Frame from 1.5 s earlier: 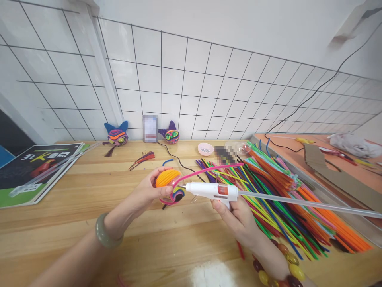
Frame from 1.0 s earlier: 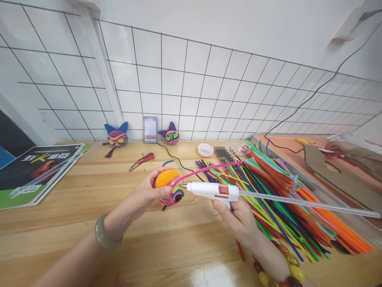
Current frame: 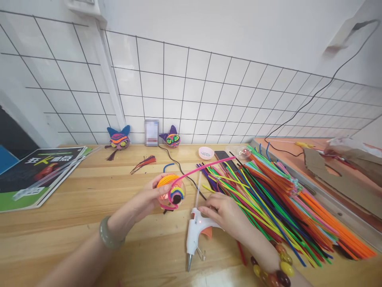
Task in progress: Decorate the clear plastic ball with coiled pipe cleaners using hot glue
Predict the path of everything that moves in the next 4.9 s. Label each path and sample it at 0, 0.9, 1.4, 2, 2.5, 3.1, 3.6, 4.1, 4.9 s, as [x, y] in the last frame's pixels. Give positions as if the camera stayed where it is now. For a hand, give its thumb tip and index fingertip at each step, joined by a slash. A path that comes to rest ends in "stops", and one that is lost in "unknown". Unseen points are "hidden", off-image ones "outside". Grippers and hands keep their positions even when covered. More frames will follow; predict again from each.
clear plastic ball decorated with pipe cleaners: [171, 192] [185, 215] [185, 215] [185, 215] stops
white hot glue gun: [196, 229] [195, 243] stops
long pink pipe cleaner: [202, 167] [247, 231] [247, 230] [245, 225] stops
left hand: [173, 186]/[176, 177] [190, 215]/[191, 196] [190, 215]/[191, 195] [190, 216]/[193, 197] [190, 216]/[191, 194] [195, 213]/[190, 199] [192, 217]/[191, 198] [191, 217]/[193, 197] [191, 213]/[194, 197]
right hand: [198, 209]/[205, 215] [205, 216]/[197, 215] [205, 215]/[198, 217] [203, 213]/[199, 218] [203, 211]/[198, 215] [200, 212]/[195, 216] [203, 209]/[198, 213] stops

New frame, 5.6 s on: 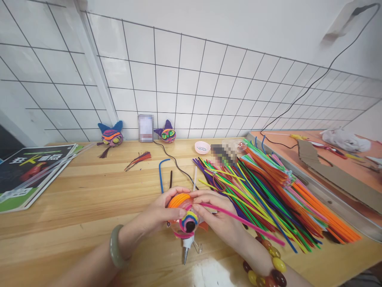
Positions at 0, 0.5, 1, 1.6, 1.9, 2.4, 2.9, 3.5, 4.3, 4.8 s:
clear plastic ball decorated with pipe cleaners: [183, 213] [183, 212] [184, 212] [184, 213] [185, 212] [184, 212] [185, 213] [183, 209] [182, 205] [183, 202]
long pink pipe cleaner: [239, 218] [240, 221] [241, 225] [239, 226] [239, 228] [238, 229] [232, 238] [227, 237] [217, 240] [215, 234]
left hand: [188, 214]/[189, 193] [190, 214]/[189, 194] [193, 215]/[189, 194] [192, 215]/[189, 193] [193, 216]/[189, 192] [191, 212]/[186, 189] [191, 212]/[187, 190] [187, 204]/[184, 186] [185, 201]/[181, 184] [184, 197]/[181, 181]
right hand: [195, 206]/[192, 207] [196, 204]/[192, 206] [197, 204]/[192, 207] [198, 203]/[192, 205] [198, 205]/[194, 207] [200, 204]/[194, 200] [201, 209]/[190, 204] [203, 207]/[194, 200] [201, 210]/[189, 198] [199, 208]/[191, 193]

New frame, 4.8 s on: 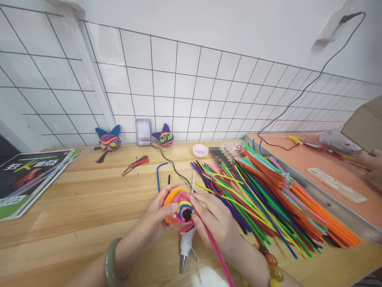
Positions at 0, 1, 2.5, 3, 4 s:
left hand: [181, 203]/[178, 186] [178, 199]/[180, 184] [186, 211]/[182, 186] [177, 193]/[182, 185] [186, 203]/[180, 187]
right hand: [196, 213]/[187, 199] [197, 213]/[186, 199] [192, 217]/[182, 205] [193, 212]/[182, 201] [193, 212]/[181, 201]

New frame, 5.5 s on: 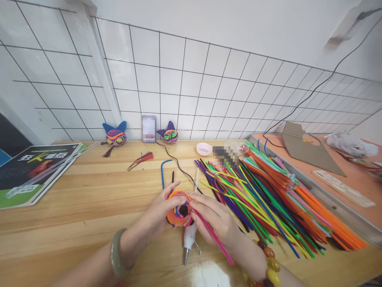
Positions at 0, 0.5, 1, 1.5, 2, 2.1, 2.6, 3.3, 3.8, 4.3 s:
clear plastic ball decorated with pipe cleaners: [179, 209] [178, 207] [177, 206] [175, 210] [175, 210] [176, 208] [178, 199] [174, 199] stops
long pink pipe cleaner: [211, 233] [209, 229] [208, 230] [207, 233] [206, 234] [206, 232] [207, 229] [199, 236] stops
left hand: [186, 197]/[180, 183] [185, 195]/[179, 182] [185, 194]/[179, 182] [183, 195]/[181, 185] [181, 188]/[183, 185] [179, 184]/[182, 182] [184, 198]/[176, 174] [176, 180]/[176, 173] [178, 182]/[177, 175] [173, 178]/[176, 174]

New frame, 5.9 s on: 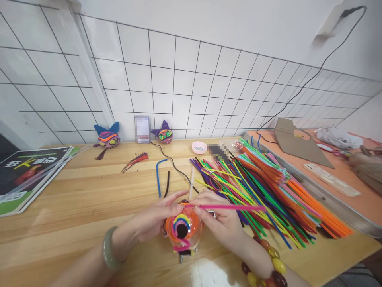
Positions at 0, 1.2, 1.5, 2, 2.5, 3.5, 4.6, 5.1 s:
clear plastic ball decorated with pipe cleaners: [183, 227] hidden hidden hidden [162, 224] [164, 227] [163, 228] [160, 219]
white hot glue gun: [184, 253] [186, 220] [211, 180] [205, 191] [199, 197] [199, 199] [200, 200] [205, 189]
long pink pipe cleaner: [224, 207] hidden hidden hidden [125, 219] [121, 234] [116, 247] [117, 229]
right hand: [197, 210]/[186, 205] [194, 222]/[199, 226] [206, 191]/[207, 196] [200, 201]/[200, 205] [200, 205]/[197, 207] [200, 208]/[198, 213] [201, 209]/[198, 213] [211, 191]/[206, 207]

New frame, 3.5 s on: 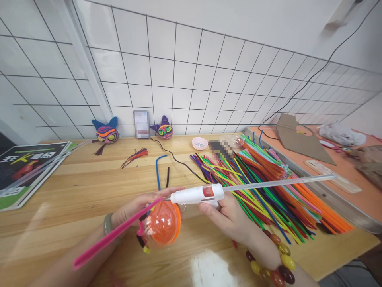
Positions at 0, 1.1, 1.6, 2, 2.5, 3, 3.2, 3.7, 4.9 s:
clear plastic ball decorated with pipe cleaners: [163, 222] [162, 223] [160, 214] [163, 207] [168, 198] [173, 200] [174, 201] [175, 200] [175, 196]
white hot glue gun: [199, 195] [200, 196] [206, 185] [191, 211] [186, 220] stops
long pink pipe cleaner: [119, 230] [115, 242] [116, 225] [151, 225] [202, 225] [216, 250] [182, 197] [178, 196] [209, 251]
right hand: [200, 204]/[198, 209] [201, 205]/[198, 210] [212, 187]/[206, 203] [192, 200]/[206, 218] [196, 212]/[186, 201] [192, 210]/[180, 201] [193, 209]/[182, 199] [194, 209]/[183, 197] [193, 210]/[180, 192]

